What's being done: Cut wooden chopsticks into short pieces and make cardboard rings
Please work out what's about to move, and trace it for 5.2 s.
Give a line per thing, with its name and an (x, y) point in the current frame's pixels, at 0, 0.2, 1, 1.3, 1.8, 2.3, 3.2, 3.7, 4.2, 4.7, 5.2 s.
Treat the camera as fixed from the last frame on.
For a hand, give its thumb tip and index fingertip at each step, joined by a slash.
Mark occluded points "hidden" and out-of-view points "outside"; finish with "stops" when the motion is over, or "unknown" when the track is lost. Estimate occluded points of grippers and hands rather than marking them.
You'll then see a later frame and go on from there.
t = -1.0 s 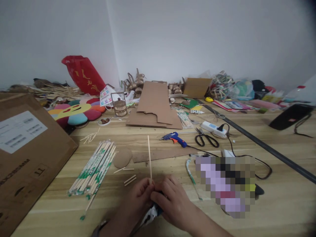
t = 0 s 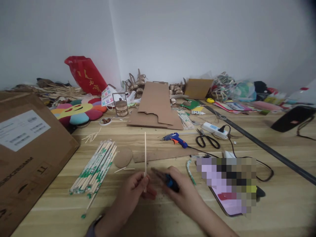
blue-handled pliers: (168, 180) (171, 180) (165, 193) (165, 193) (164, 194) (164, 194) (165, 194) (165, 192) (164, 193) (164, 193) (165, 186)
wooden chopstick: (146, 161) (146, 162) (157, 173) (158, 173) (160, 174) (160, 174) (163, 172) (159, 172) (161, 173) (162, 173) (148, 158)
left hand: (151, 175)/(150, 183) (151, 175)/(151, 182) (157, 188)/(159, 199) (157, 190)/(160, 202) (159, 191)/(161, 204) (159, 192)/(161, 205) (158, 191)/(158, 200) (157, 186)/(158, 198) (158, 187)/(157, 201) (158, 189)/(156, 202) (147, 175)/(149, 183)
right hand: (164, 185)/(160, 181) (167, 191)/(163, 183) (169, 209)/(161, 204) (168, 210)/(161, 204) (168, 212)/(164, 206) (169, 213)/(164, 206) (168, 206)/(160, 205) (168, 210)/(159, 201) (168, 208)/(160, 202) (168, 208)/(162, 203) (165, 197)/(159, 191)

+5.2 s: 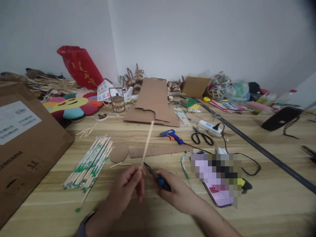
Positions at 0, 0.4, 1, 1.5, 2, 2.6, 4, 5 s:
blue-handled pliers: (160, 180) (161, 175) (156, 180) (162, 184) (160, 188) (154, 181) (159, 180) (159, 184)
wooden chopstick: (145, 153) (166, 167) (172, 171) (162, 178) (161, 179) (146, 167) (145, 163) (152, 171)
left hand: (143, 169)/(145, 177) (150, 181)/(150, 190) (147, 184)/(148, 193) (154, 177)/(153, 189) (159, 190)/(157, 201) (153, 179)/(153, 180) (147, 173)/(149, 181) (151, 182)/(153, 195)
right hand: (160, 190)/(155, 185) (159, 178)/(155, 173) (158, 182)/(156, 180) (156, 188)/(150, 179) (156, 192)/(146, 174) (149, 192)/(148, 169) (165, 198)/(160, 193) (164, 203)/(158, 196)

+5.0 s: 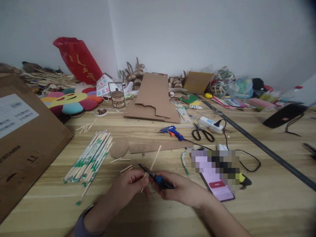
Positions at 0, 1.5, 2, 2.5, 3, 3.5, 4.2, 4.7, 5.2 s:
blue-handled pliers: (159, 179) (156, 178) (156, 177) (157, 178) (157, 178) (166, 170) (157, 173) (171, 167) (158, 184)
wooden chopstick: (152, 167) (150, 167) (151, 165) (152, 167) (153, 167) (138, 149) (161, 170) (160, 172) (149, 192)
left hand: (151, 178)/(153, 190) (149, 173)/(150, 182) (149, 172)/(147, 186) (150, 173)/(150, 187) (149, 174)/(146, 189) (138, 161)/(139, 171) (146, 179)/(150, 180) (148, 168)/(148, 180) (156, 186)/(154, 191)
right hand: (164, 198)/(158, 191) (162, 195)/(154, 189) (162, 195)/(156, 190) (162, 197)/(153, 189) (164, 194)/(154, 189) (159, 174)/(159, 176) (160, 178)/(157, 176) (159, 170)/(160, 172) (159, 192)/(149, 170)

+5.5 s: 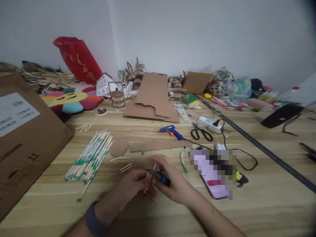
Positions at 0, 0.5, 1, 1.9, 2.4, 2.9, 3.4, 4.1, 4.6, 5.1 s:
blue-handled pliers: (161, 177) (153, 173) (154, 173) (161, 179) stops
wooden chopstick: (151, 176) (148, 166) (149, 166) (149, 174) (152, 178) (152, 178) (152, 177) (151, 174) stops
left hand: (154, 176)/(153, 187) (154, 176)/(153, 176) (155, 174)/(155, 177) (154, 178)/(156, 185) (156, 181)/(157, 190) (155, 181)/(156, 192) (155, 179)/(153, 192) (154, 174)/(153, 185) (153, 175)/(150, 188) (152, 176)/(146, 191)
right hand: (156, 181)/(150, 160) (148, 185)/(148, 159) (146, 190)/(148, 160) (160, 192)/(155, 190) (162, 195)/(156, 191) (163, 196)/(156, 191) (158, 190)/(156, 190) (160, 189)/(153, 186) (161, 189)/(155, 188) (160, 188)/(153, 186)

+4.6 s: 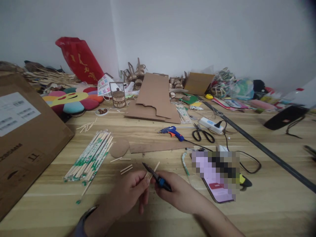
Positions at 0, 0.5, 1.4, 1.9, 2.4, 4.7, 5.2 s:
blue-handled pliers: (160, 181) (160, 182) (157, 175) (169, 170) (159, 173) (244, 150) (269, 162)
wooden chopstick: (152, 175) (153, 175) (153, 181) (160, 175) (150, 183) hidden hidden
left hand: (154, 177)/(150, 191) (153, 178)/(146, 194) (149, 179)/(153, 184) (153, 173)/(150, 184) (157, 177)/(156, 183) unknown
right hand: (162, 192)/(155, 191) (161, 191)/(153, 189) (160, 179)/(156, 175) (158, 176)/(160, 178) (153, 186)/(150, 168) (234, 143)/(227, 148) (259, 161)/(258, 165)

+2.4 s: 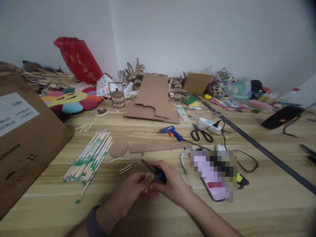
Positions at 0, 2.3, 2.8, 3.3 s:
blue-handled pliers: (158, 172) (241, 149) (266, 161) (169, 173)
right hand: (152, 185)/(149, 167) (231, 142)/(225, 147) (256, 160)/(256, 164) (166, 176)/(164, 168)

